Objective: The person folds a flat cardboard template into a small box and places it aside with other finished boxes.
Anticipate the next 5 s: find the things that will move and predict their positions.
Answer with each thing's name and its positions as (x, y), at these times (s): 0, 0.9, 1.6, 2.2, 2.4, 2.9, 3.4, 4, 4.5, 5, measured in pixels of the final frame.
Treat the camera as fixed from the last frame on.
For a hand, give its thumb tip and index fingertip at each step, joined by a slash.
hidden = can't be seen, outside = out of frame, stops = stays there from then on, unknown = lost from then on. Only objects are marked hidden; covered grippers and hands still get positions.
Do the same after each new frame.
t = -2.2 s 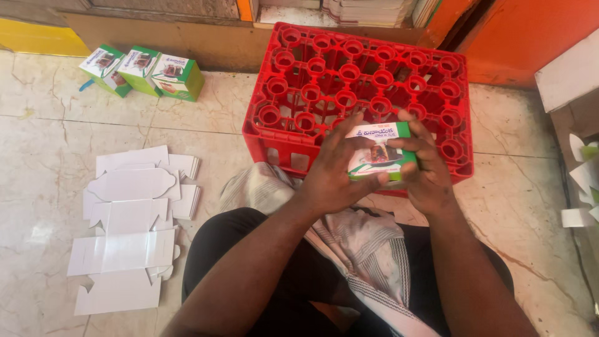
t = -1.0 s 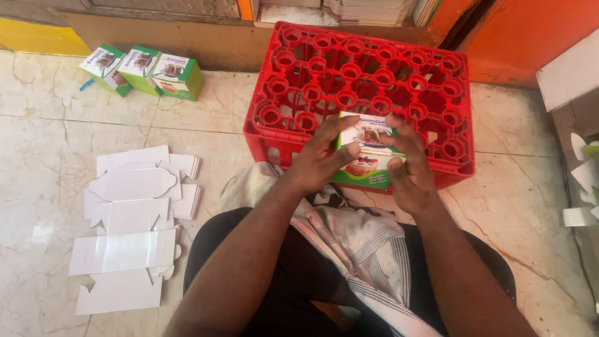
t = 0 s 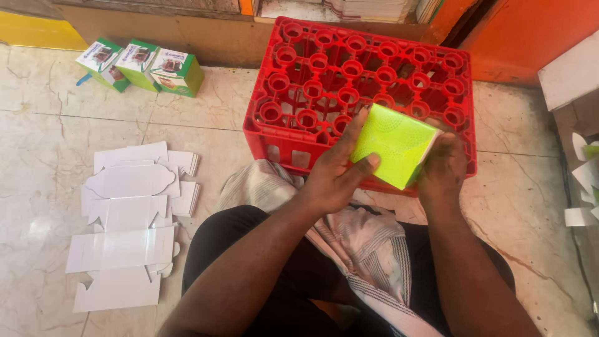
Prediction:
green and white printed box: (395, 146) (396, 149) (386, 148) (369, 154) (371, 155) (377, 157) (371, 154) (170, 104) (190, 73) (154, 57)
green and white printed box: (177, 73) (177, 73) (177, 73) (177, 73) (177, 73) (177, 73) (177, 73) (177, 73) (150, 70) (121, 64)
green and white printed box: (139, 65) (139, 65) (139, 65) (139, 65) (139, 65) (139, 65) (139, 65) (139, 65) (139, 65) (86, 60)
green and white printed box: (102, 65) (102, 65) (102, 65) (102, 65) (102, 65) (102, 65) (102, 65) (102, 65) (102, 65) (54, 61)
left hand: (375, 159)/(363, 114) (376, 155)/(367, 118) (380, 157)/(354, 109) (327, 123)/(346, 108) (333, 128)/(339, 107) (365, 150)/(364, 117) (365, 184)/(360, 121) (216, 131)/(181, 104) (217, 108)/(208, 82) (173, 97)/(153, 72)
right hand: (450, 139)/(419, 130) (443, 143)/(428, 122) (432, 138)/(425, 126) (367, 202)/(418, 121) (363, 201)/(414, 128) (361, 188)/(404, 131) (357, 187)/(402, 130) (361, 178)/(374, 143) (362, 178)/(373, 151) (365, 181)/(380, 157)

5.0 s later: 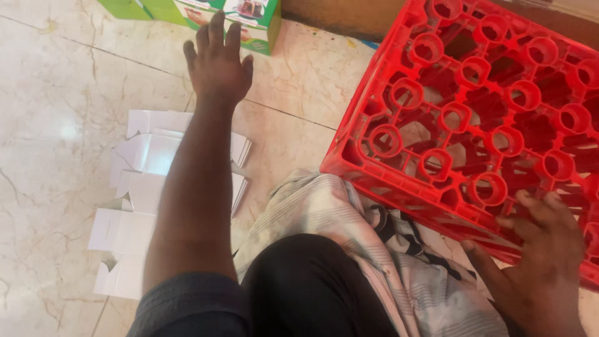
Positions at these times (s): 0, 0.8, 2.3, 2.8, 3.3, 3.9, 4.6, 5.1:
green and white printed box: (255, 25) (287, 36) stops
flat white and green cardboard template: (134, 215) (169, 196) (371, 109) outside (594, 167) outside outside (594, 144)
flat white cardboard template: hidden hidden (151, 211) (217, 188) stops
green and white printed box: (200, 13) (244, 22) stops
green and white printed box: (163, 10) (204, 9) stops
green and white printed box: (124, 8) (165, 8) stops
left hand: (249, 61)/(233, 24) (242, 142)/(236, 143) (337, 214)/(326, 245) (448, 207)/(449, 205) (475, 239)/(466, 234) (481, 192)/(487, 189) (492, 203)/(492, 187) (486, 210)/(481, 205)
right hand: (471, 243)/(507, 222) (474, 232)/(520, 206) (459, 252)/(484, 218) (521, 261)/(543, 228) (513, 261)/(518, 242) (526, 209)/(535, 209) (487, 224)/(505, 191) (512, 214)/(523, 199)

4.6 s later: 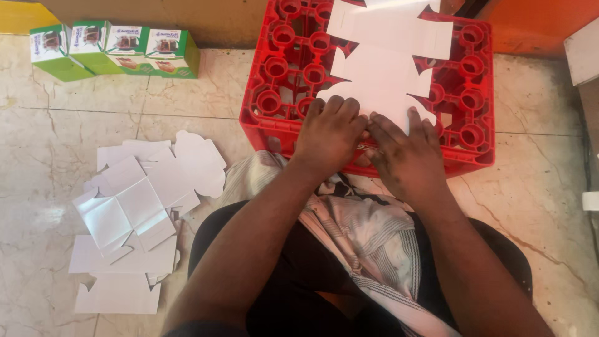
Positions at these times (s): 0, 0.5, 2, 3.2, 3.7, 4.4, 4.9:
flat white and green cardboard template: (386, 54) (359, 57) (364, 67) (321, 95) (316, 96) (322, 95) (313, 97)
left hand: (366, 134)/(361, 122) (361, 140)/(356, 137) (321, 106)/(300, 93) (373, 153)/(372, 140) (369, 154)/(369, 139) (380, 144)/(372, 140) (379, 127)/(374, 112)
right hand: (371, 153)/(372, 122) (383, 139)/(386, 124) (422, 131)/(423, 123) (416, 135)/(423, 122) (356, 293)/(354, 281) (429, 162)/(443, 117) (395, 119)/(397, 105)

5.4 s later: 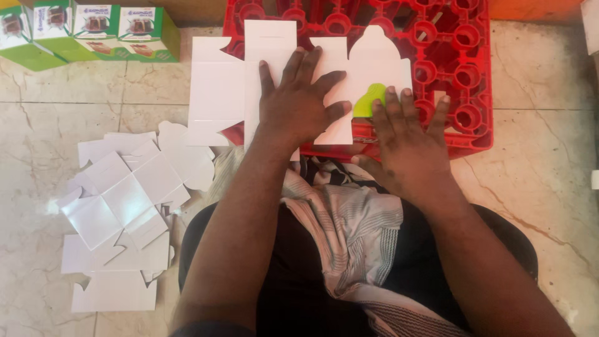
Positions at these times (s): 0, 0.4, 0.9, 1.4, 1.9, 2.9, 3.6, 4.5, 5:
flat white and green cardboard template: (298, 90) (301, 85) (300, 86) (307, 82) (310, 81) (310, 80) (320, 94) (353, 88) (362, 79)
left hand: (348, 107)/(339, 75) (351, 103)/(350, 73) (348, 100)/(349, 72) (356, 98)/(354, 70) (359, 144)/(356, 95) (344, 107)/(346, 84) (347, 119)/(345, 118) (369, 129)/(365, 121) (345, 141)/(346, 126)
right hand: (357, 160)/(381, 104) (333, 163)/(361, 101) (364, 162)/(390, 110) (342, 164)/(369, 102) (359, 156)/(388, 101) (359, 154)/(390, 103) (373, 133)/(392, 98) (399, 118)/(399, 110) (382, 132)/(384, 108)

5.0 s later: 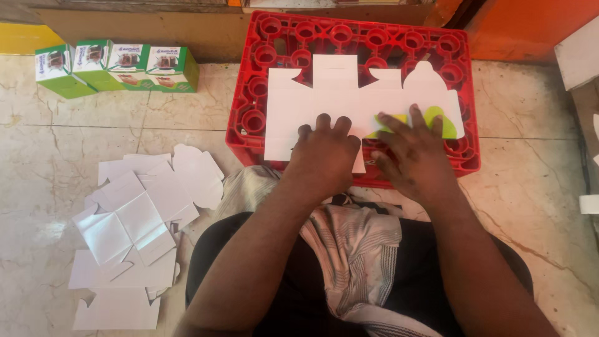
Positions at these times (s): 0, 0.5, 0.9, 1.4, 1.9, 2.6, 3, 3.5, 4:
flat white and green cardboard template: (358, 112) (363, 110) (365, 111) (366, 112) (388, 120) (402, 113) (404, 113) (403, 110) (413, 111)
left hand: (344, 166)/(344, 153) (345, 125)/(334, 96) (341, 128)/(334, 118) (337, 140)/(327, 116) (346, 146)/(345, 126) (340, 142)/(333, 137) (336, 126)/(330, 119) (321, 158)/(321, 146) (358, 163)/(349, 149)
right hand: (377, 158)/(379, 137) (366, 164)/(376, 126) (357, 173)/(368, 135) (357, 169)/(362, 136) (345, 177)/(353, 140) (360, 164)/(370, 129) (352, 171)/(351, 134) (352, 167)/(350, 137) (379, 145)/(388, 141)

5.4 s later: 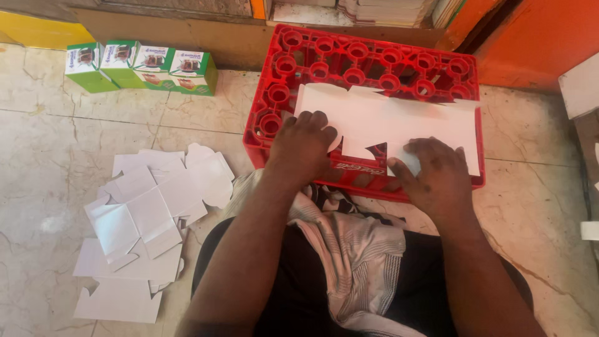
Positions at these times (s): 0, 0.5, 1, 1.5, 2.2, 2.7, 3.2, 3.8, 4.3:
flat white and green cardboard template: (388, 126) (394, 128) (397, 125) (396, 122) (395, 124) (404, 132) stops
left hand: (333, 167)/(326, 142) (330, 138)/(339, 126) (339, 128)/(341, 108) (365, 155)/(337, 117) (341, 163)/(319, 135) (373, 187)/(351, 135) (371, 195)/(350, 132) (359, 186)/(349, 133) (364, 187)/(347, 133)
right hand: (391, 163)/(410, 151) (391, 165)/(409, 153) (388, 170)/(398, 145) (354, 184)/(364, 142) (370, 170)/(372, 143) (373, 167)/(372, 148) (379, 141)/(382, 120) (355, 180)/(364, 136) (397, 171)/(400, 142)

